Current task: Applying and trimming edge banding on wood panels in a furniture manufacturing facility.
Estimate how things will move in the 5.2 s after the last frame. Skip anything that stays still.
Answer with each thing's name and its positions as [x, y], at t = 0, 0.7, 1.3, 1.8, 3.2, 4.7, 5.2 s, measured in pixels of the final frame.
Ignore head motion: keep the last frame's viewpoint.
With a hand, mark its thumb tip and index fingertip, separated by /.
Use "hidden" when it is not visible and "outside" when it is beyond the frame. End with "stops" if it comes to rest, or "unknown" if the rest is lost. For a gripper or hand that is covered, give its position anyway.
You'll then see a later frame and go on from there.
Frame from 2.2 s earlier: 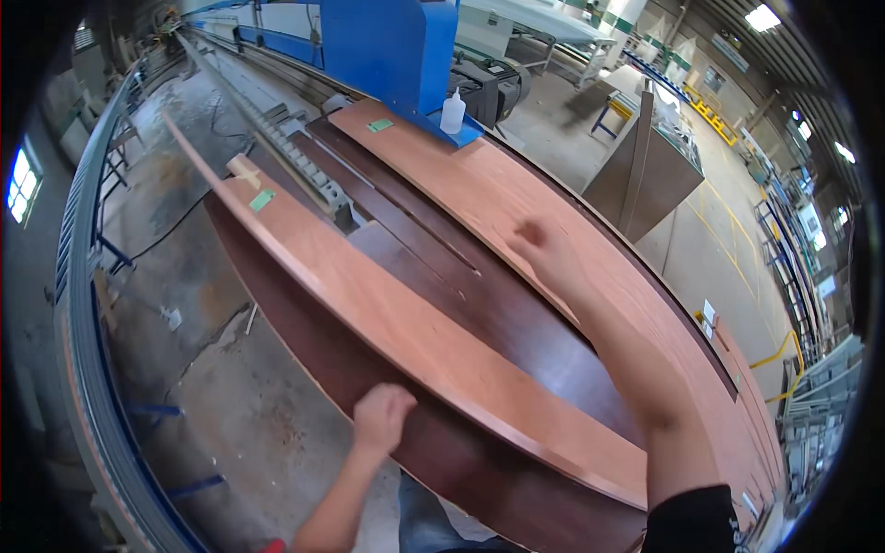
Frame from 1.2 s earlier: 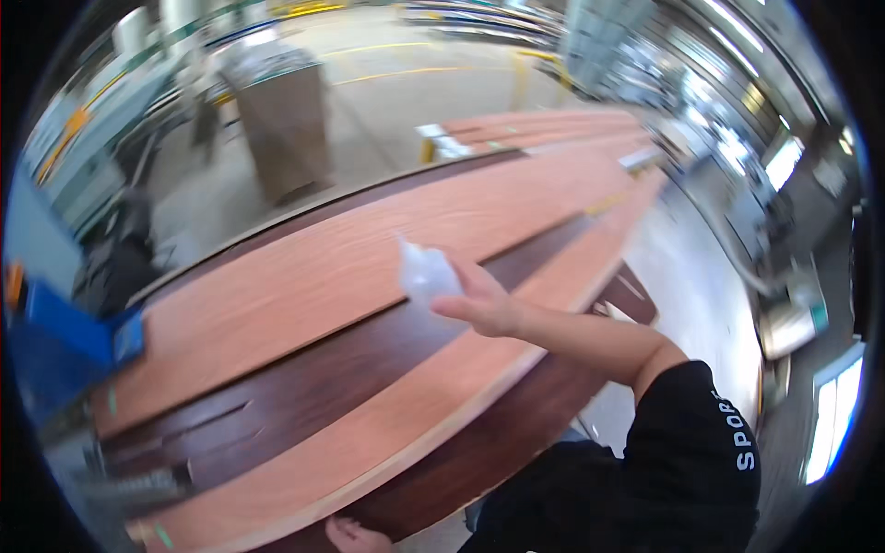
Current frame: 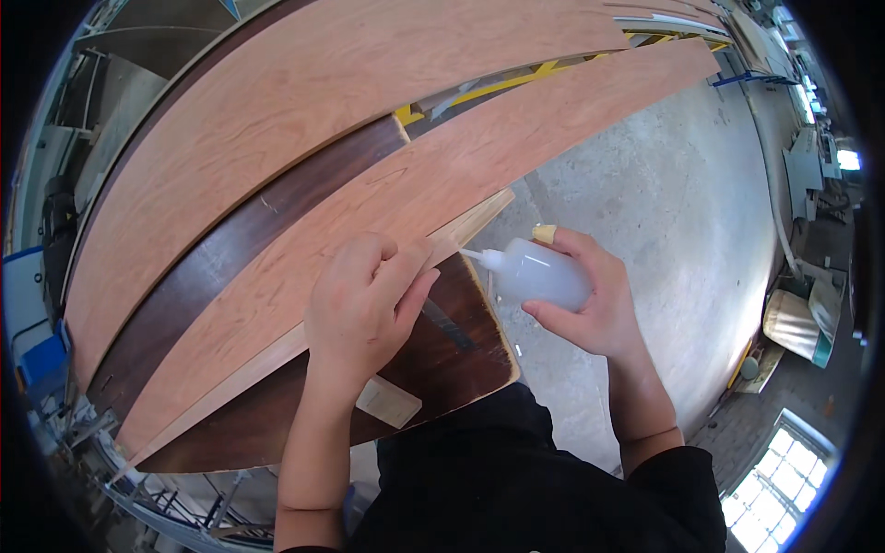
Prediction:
translucent plastic glue bottle: [539, 275] [534, 273] [548, 287] [551, 282] [535, 264] [407, 386] [404, 384]
crumpled piece of yellow masking tape: hidden hidden [406, 282] [385, 275] hidden hidden [280, 383]
left hand: [426, 275]/[423, 247] [424, 276]/[422, 251] [418, 285]/[451, 257] [407, 284]/[447, 253] unknown
right hand: [533, 306]/[545, 235] [533, 308]/[547, 229] [543, 328]/[558, 250] [544, 320]/[562, 245] [544, 294]/[546, 230] [418, 392]/[399, 355] [477, 334]/[479, 301]

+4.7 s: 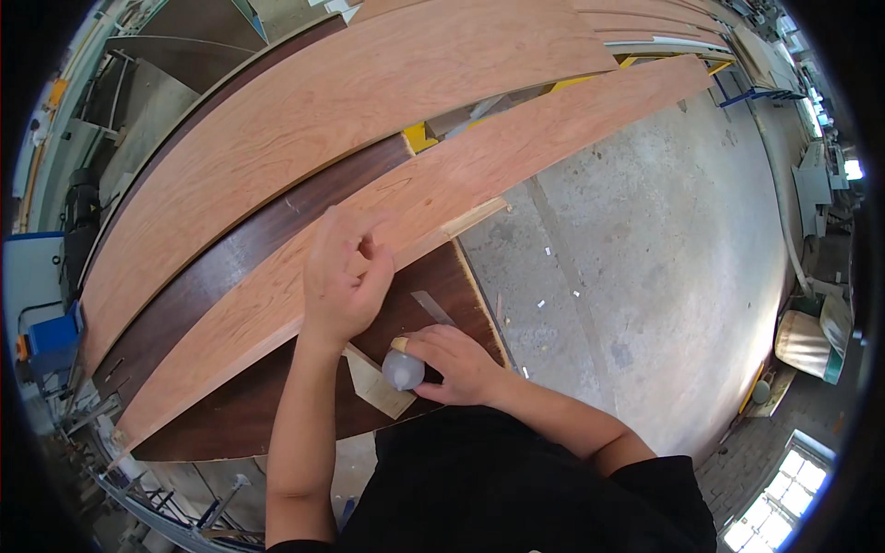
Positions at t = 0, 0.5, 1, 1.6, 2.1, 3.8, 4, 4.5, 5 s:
crumpled piece of yellow masking tape: hidden [290, 354] [392, 397] [443, 231] [458, 223] [456, 234] [450, 249] [458, 271] [469, 275]
left hand: [382, 248]/[386, 216] [295, 362]/[286, 340] [392, 401]/[403, 404] [379, 285]/[355, 258] [391, 278]/[380, 253] [394, 277]/[380, 247] [420, 280]/[409, 251] [438, 284]/[437, 277] [448, 292]/[444, 288]
right hand: [416, 383]/[398, 341] [472, 329]/[473, 298] [408, 423]/[395, 418] [460, 244]/[459, 232] [463, 239]/[472, 221] [466, 239]/[478, 214] [462, 253]/[476, 227] [474, 277]/[487, 252] [488, 281]/[503, 260]

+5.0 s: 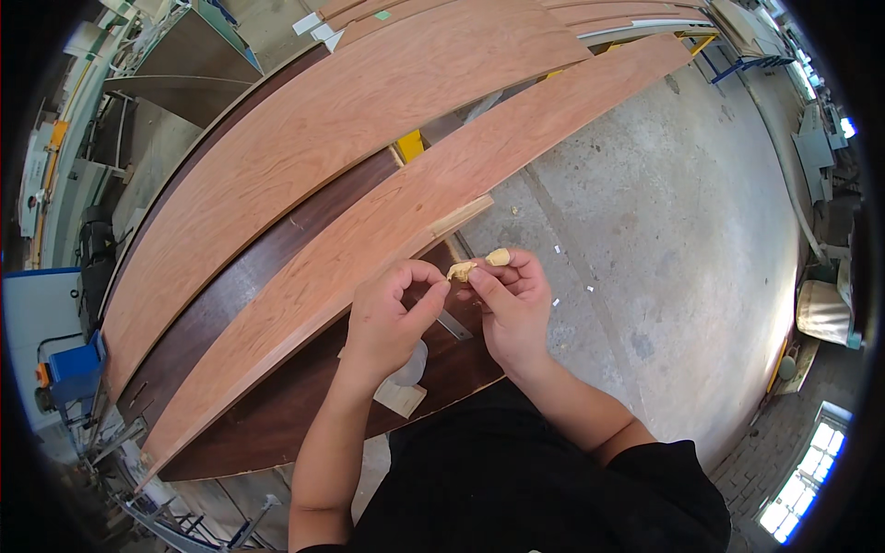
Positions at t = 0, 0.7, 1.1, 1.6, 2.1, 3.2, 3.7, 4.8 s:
crumpled piece of yellow masking tape: [460, 271] [444, 300] [439, 306] [433, 315] [427, 322] stops
left hand: [439, 288]/[435, 285] [432, 314]/[437, 303] [414, 306]/[427, 292] [423, 306]/[438, 298] [405, 276]/[405, 258] [416, 261]/[419, 239] [416, 267]/[424, 244] [410, 270]/[425, 238]
right hand: [476, 274]/[489, 253] [453, 304]/[451, 290] [441, 324]/[432, 311] [448, 307]/[452, 292] [452, 249]/[466, 216] [440, 240]/[450, 215] stops

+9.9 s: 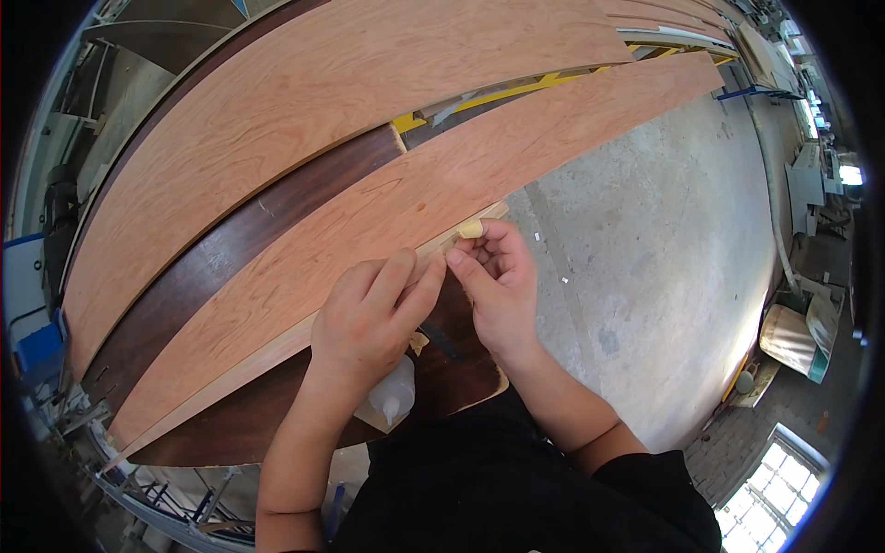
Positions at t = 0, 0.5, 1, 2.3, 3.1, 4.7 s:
long narrow veneered wood panel: [238, 377] [238, 377] [238, 377] [238, 377] [213, 397] [181, 432]
left hand: [411, 300]/[436, 264] [407, 290]/[431, 258] [405, 287]/[434, 261] [411, 284]/[435, 254] [407, 285]/[432, 274] [177, 449]/[187, 418]
right hand: [450, 255]/[465, 226] [455, 255]/[466, 227] [458, 253]/[466, 227] [453, 249]/[462, 224] [472, 243]/[481, 213] [525, 223]/[532, 162]

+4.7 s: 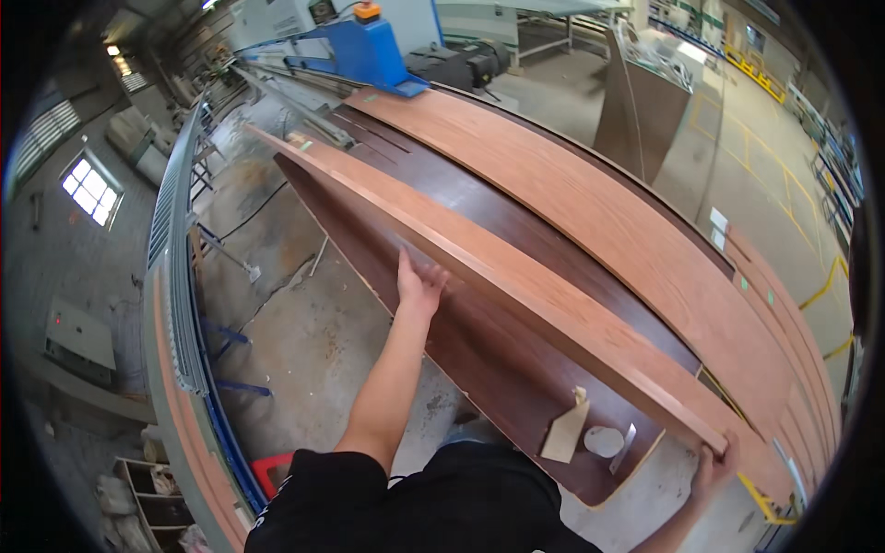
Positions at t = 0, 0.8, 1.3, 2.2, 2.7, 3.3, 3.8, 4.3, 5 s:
long narrow veneered wood panel: [449, 263] [448, 256] [412, 272] [518, 411] outside hidden hidden hidden [827, 427]
left hand: [400, 246]/[417, 255] [377, 228]/[419, 219] [406, 268]/[446, 264] [268, 228]/[338, 185] outside/[723, 538] unknown

